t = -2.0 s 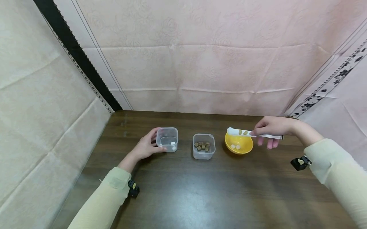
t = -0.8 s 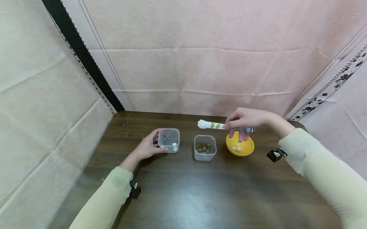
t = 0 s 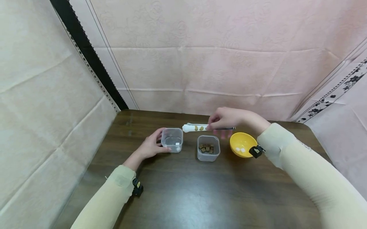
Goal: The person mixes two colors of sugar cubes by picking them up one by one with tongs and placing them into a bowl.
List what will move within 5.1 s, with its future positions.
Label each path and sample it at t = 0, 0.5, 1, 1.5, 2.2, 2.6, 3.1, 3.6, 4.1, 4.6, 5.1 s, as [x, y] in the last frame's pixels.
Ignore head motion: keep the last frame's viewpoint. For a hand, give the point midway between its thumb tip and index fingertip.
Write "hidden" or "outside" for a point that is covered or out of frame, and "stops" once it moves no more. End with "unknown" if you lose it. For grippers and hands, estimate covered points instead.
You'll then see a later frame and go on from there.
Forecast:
white patterned tongs: [204, 128] [197, 127] [191, 128] [187, 128] [181, 130] [177, 134] stops
right hand: [208, 131] [201, 130] [194, 130] [191, 130] [189, 130] [182, 132] [178, 134] stops

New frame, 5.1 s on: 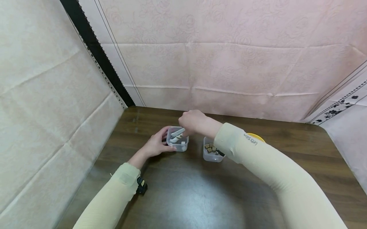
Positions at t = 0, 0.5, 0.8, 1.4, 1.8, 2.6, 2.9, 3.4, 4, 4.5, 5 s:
white patterned tongs: [181, 133] [180, 135] [180, 135] [179, 135] [178, 135] [177, 137] [178, 135] [184, 131] [202, 126] [223, 126] [243, 130]
white sugar cube: hidden hidden hidden hidden hidden hidden hidden [174, 136] [190, 130] [209, 129] [227, 131]
right hand: [183, 132] [182, 134] [183, 133] [182, 134] [181, 134] [180, 134] [181, 134] [191, 131] [210, 127] [233, 128] [252, 133]

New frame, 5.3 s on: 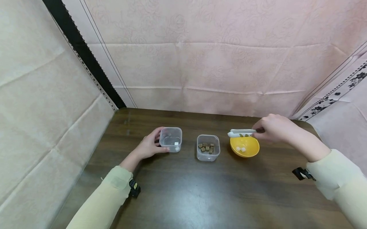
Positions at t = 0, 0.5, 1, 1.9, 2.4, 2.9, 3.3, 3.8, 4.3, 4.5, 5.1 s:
white patterned tongs: [245, 133] [251, 140] [248, 141] [247, 132] [220, 127] [195, 128] [184, 129] [177, 133] [176, 136] [175, 136] [172, 139]
white sugar cube: [230, 134] [237, 140] [235, 142] [236, 145] stops
right hand: [255, 136] [256, 144] [253, 145] [254, 135] [229, 129] [204, 127] [192, 128] [184, 130] [180, 131] [178, 132] [175, 134]

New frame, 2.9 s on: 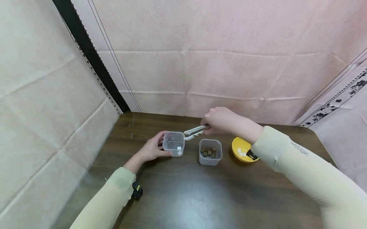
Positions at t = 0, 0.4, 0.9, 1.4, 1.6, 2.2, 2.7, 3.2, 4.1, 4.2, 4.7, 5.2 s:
white patterned tongs: [197, 131] [187, 132] [180, 137] [179, 139] [178, 140] [175, 142] [173, 142] [172, 143] [177, 136] [177, 136] [183, 132] [198, 127]
white sugar cube: hidden hidden hidden hidden hidden hidden hidden hidden [170, 143] [170, 142] [172, 137] [185, 132]
right hand: [206, 131] [195, 131] [187, 133] [183, 134] [181, 136] [178, 138] [177, 138] [175, 139] [182, 134] [183, 133] [192, 130] [208, 126]

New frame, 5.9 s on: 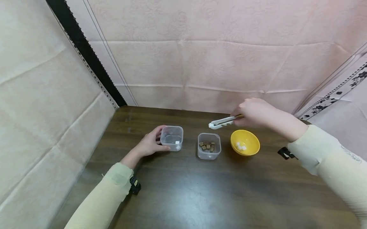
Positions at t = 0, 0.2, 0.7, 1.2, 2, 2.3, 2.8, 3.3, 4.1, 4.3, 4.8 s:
white patterned tongs: [225, 122] [232, 122] [245, 127] [253, 133] [250, 136] [251, 135] [249, 128] [225, 124] [190, 125] [187, 125] [181, 128]
white sugar cube: [210, 125] [217, 126] [231, 129] [239, 135] [238, 138] [240, 140] [243, 144] [243, 144] hidden hidden hidden
right hand: [236, 122] [243, 123] [256, 128] [260, 135] [255, 138] [257, 138] [256, 130] [236, 124] [198, 124] [195, 124] [189, 126]

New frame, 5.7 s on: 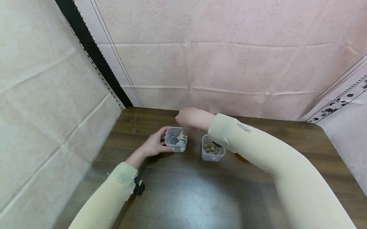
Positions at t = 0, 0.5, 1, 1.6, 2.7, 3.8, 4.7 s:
white patterned tongs: [182, 137] [182, 138] [183, 138] [182, 139] [182, 137] [201, 127] [226, 129]
white sugar cube: [181, 143] [181, 143] [181, 143] [181, 143] [179, 141] [189, 132] [213, 133]
right hand: [186, 130] [185, 132] [184, 132] [181, 131] [186, 129] [210, 125] [235, 131]

